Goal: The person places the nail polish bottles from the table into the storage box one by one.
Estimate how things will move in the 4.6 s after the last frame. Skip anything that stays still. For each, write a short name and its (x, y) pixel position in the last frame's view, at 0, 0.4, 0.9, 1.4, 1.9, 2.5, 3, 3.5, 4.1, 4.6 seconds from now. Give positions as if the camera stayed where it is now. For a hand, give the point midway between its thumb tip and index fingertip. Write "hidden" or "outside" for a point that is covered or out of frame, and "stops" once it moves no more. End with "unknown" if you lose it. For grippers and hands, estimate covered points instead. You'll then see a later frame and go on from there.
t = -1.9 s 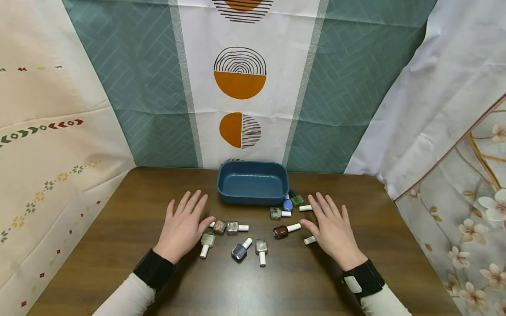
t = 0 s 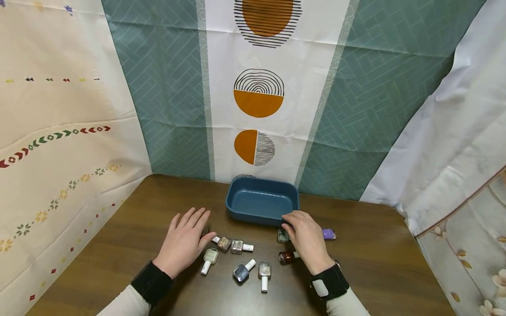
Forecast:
blue plastic storage box: (263, 201) (262, 200) (258, 201) (252, 200) (251, 201) (252, 201) stops
dark glitter nail polish with black cap: hidden hidden (200, 231) (200, 231) (200, 231) (201, 232) (201, 231) (202, 230) (204, 213) (215, 203)
left hand: (209, 225) (205, 221) (196, 220) (194, 235) (195, 243) (195, 243) (191, 241) (192, 229) (192, 216) (206, 203)
right hand: (280, 222) (279, 220) (274, 219) (268, 220) stops

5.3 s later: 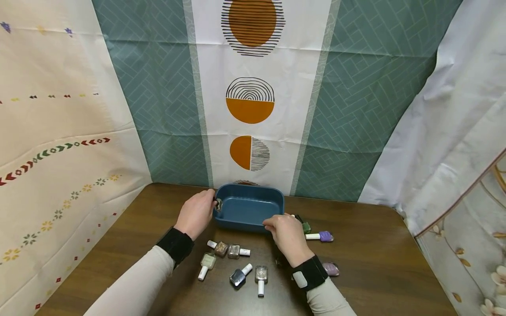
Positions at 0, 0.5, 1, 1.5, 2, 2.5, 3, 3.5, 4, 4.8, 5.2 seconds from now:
left hand: (212, 202) (218, 201) (219, 202) (221, 203) (222, 203) (219, 200) (213, 216) (210, 234) (210, 239) (210, 242) (210, 243)

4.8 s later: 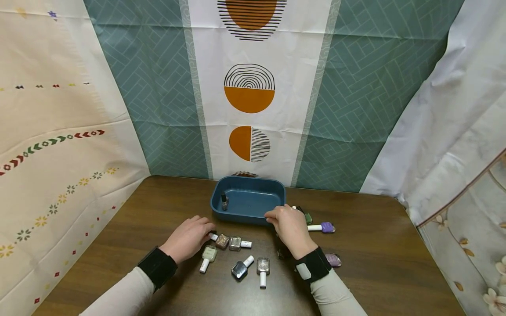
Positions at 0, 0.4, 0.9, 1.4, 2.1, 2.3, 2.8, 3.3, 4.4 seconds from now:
copper glitter nail polish with white cap: (221, 241) (221, 241) (220, 240) (220, 239) (221, 237) (221, 237) (222, 236) (223, 227) (232, 202)
left hand: (210, 236) (210, 237) (211, 238) (210, 237) (213, 235) (212, 235) (214, 234) (213, 225) (224, 200)

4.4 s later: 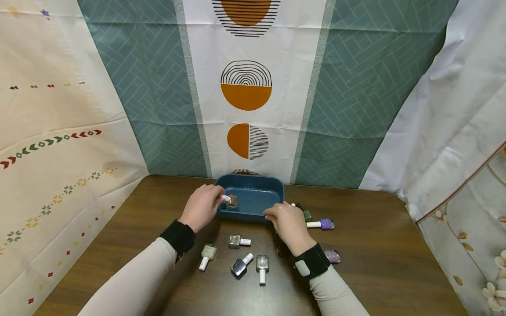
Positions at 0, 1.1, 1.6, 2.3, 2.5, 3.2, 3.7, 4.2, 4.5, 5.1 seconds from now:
left hand: (222, 198) (224, 202) (223, 201) (220, 201) (217, 202) (214, 217) (211, 237) (211, 247) (210, 249) (210, 251)

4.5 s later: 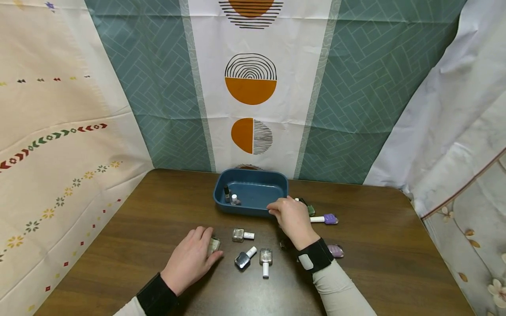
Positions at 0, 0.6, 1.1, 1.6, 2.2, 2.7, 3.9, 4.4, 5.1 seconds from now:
pale gold nail polish with white cap: (213, 247) (213, 247) (214, 244) (218, 242) (223, 222) (233, 200) (244, 185) (246, 188) (246, 193)
left hand: (214, 243) (214, 244) (214, 245) (217, 242) (222, 222) (233, 200) (243, 185) (244, 186) (244, 192)

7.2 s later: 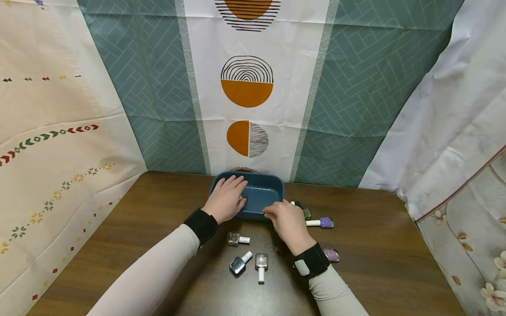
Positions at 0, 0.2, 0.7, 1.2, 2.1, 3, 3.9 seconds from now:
left hand: (244, 191) (243, 193) (240, 203) (239, 215) (237, 236) stops

